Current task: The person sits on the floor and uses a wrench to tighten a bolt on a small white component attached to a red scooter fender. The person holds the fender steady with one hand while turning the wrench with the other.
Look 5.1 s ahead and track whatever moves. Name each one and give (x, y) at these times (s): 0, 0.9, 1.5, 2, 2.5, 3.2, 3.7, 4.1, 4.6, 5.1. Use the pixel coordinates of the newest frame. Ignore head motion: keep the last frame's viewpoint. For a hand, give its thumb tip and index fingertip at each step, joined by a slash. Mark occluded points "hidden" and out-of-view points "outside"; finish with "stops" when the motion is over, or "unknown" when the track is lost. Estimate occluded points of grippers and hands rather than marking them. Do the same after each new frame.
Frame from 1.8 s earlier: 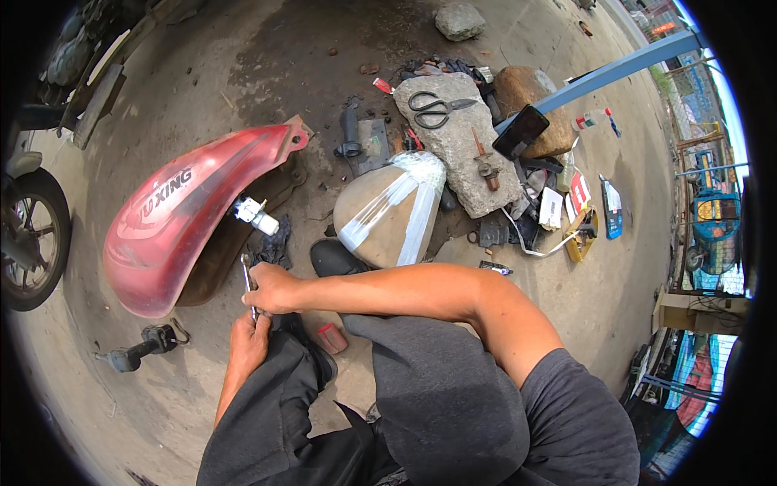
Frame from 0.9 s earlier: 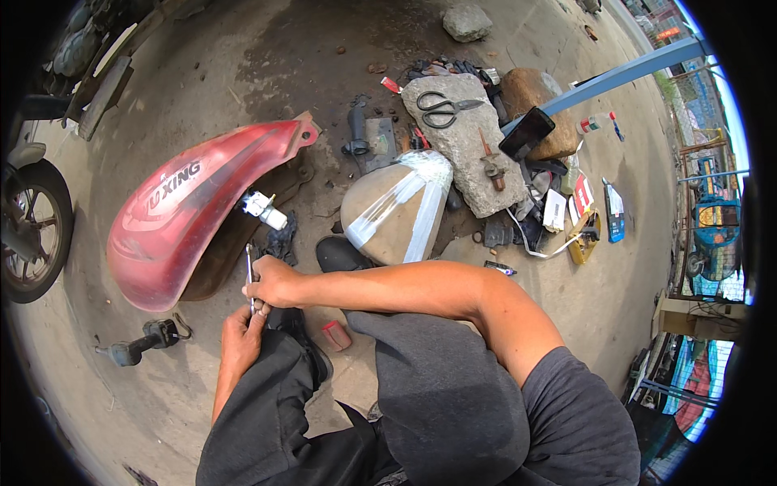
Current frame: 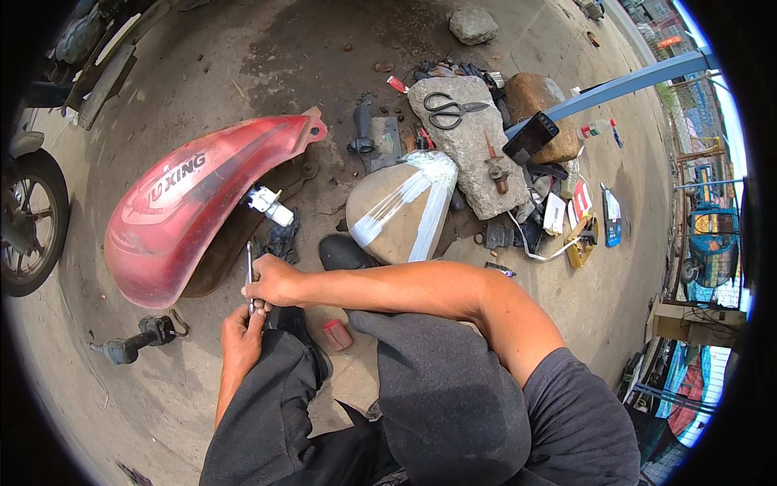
silver open-end wrench: (250, 276) (251, 274) (252, 272) (252, 270) (252, 269) (250, 268) (254, 252) (254, 240) (259, 235) (261, 231)
right hand: (245, 290)/(254, 294) (245, 287)/(254, 292) (246, 285)/(254, 292) (245, 284)/(253, 290) (245, 282)/(253, 288) (244, 281)/(250, 287) (245, 262)/(249, 267) (244, 250)/(250, 254) (249, 241)/(257, 245) (253, 238)/(260, 237)

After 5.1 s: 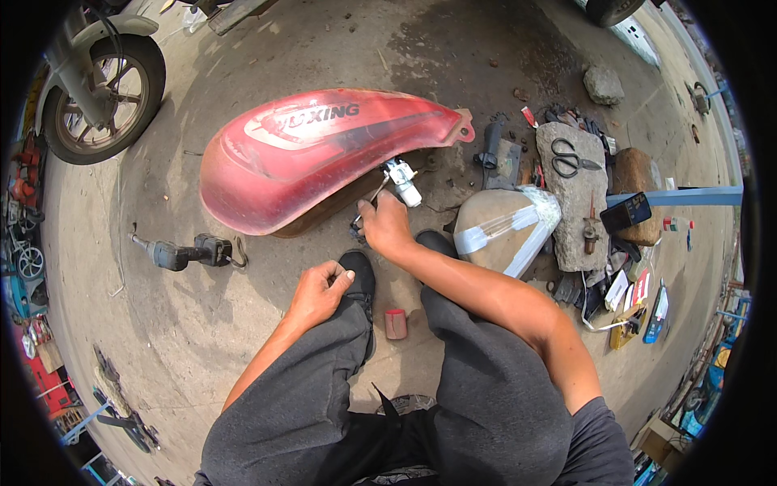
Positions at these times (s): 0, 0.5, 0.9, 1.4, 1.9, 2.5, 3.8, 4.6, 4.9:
silver open-end wrench: (371, 200) (361, 200) (353, 195) (343, 219) (350, 221) (354, 219) (357, 215) stops
right hand: (362, 203)/(367, 205) (351, 197)/(347, 205) (346, 191)/(338, 198) (334, 218)/(329, 227) (342, 220)/(339, 231) (348, 217)/(345, 227) (351, 213)/(349, 220) stops

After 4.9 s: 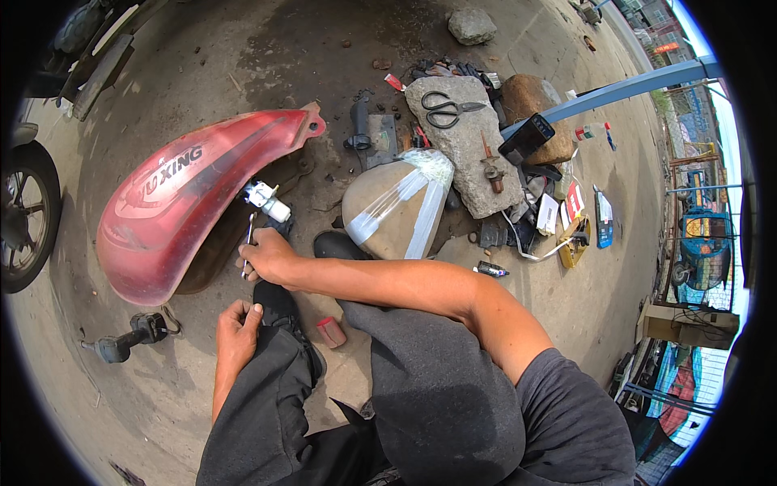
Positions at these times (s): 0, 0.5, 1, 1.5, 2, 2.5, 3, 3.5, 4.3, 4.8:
silver open-end wrench: (248, 244) (249, 244) (250, 242) (251, 239) (253, 239) (257, 237) (253, 229) (245, 231) (250, 231) (254, 225)
right hand: (241, 247)/(244, 252) (241, 247)/(244, 252) (242, 245)/(243, 251) (243, 244)/(244, 249) (244, 243)/(245, 248) (248, 241)/(249, 248) (246, 235)/(246, 239) (239, 229)/(238, 236) (243, 234)/(243, 241) (246, 223)/(249, 232)

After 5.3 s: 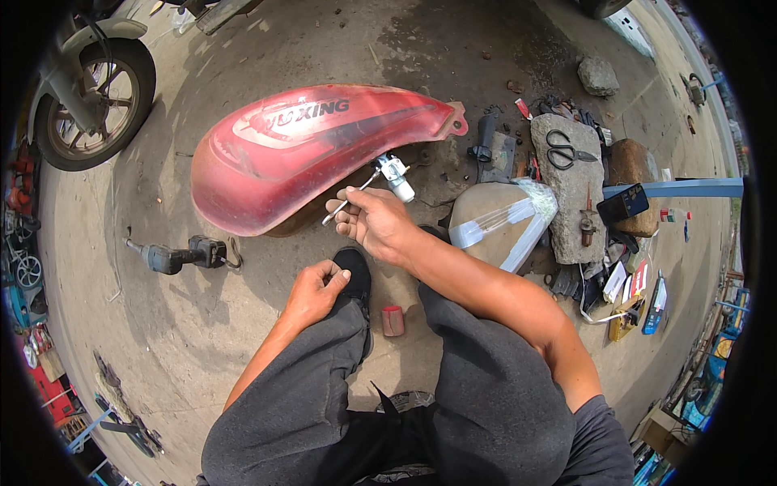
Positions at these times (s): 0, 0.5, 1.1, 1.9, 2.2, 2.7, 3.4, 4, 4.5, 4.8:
silver open-end wrench: (351, 198) (363, 197) (351, 194) (366, 192) (353, 194) (365, 198) (351, 194) (364, 194) (355, 202) (363, 195)
right hand: (350, 188)/(341, 196) (356, 194)/(354, 203) (353, 183)/(343, 190) (359, 189)/(355, 196) (356, 183)/(345, 191) (357, 193)/(354, 201) (354, 182)/(344, 190) (357, 189)/(357, 198) (350, 195)/(344, 203) (356, 191)/(354, 198)

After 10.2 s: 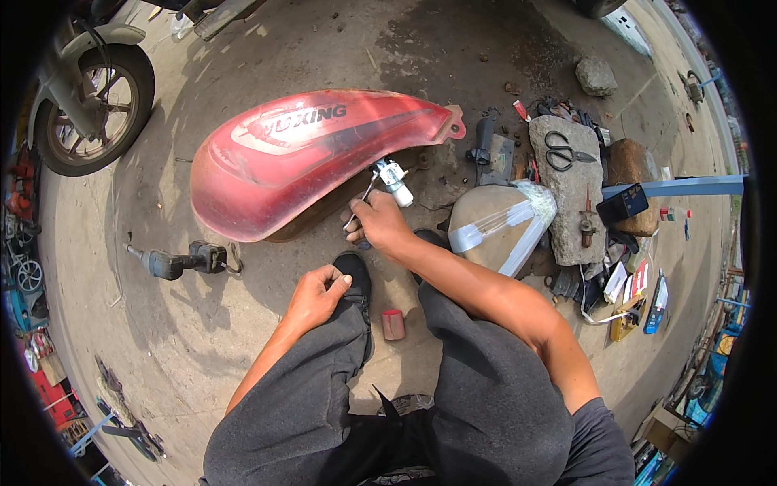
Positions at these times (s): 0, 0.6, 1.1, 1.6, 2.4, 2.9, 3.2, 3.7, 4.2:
left hand: (349, 278)/(341, 289) (349, 278)/(341, 289) (351, 278)/(342, 289) (351, 277)/(342, 287) (282, 154)/(261, 123) (282, 156)/(261, 123) (282, 156)/(262, 123) (281, 154)/(262, 120) (276, 151)/(260, 118)

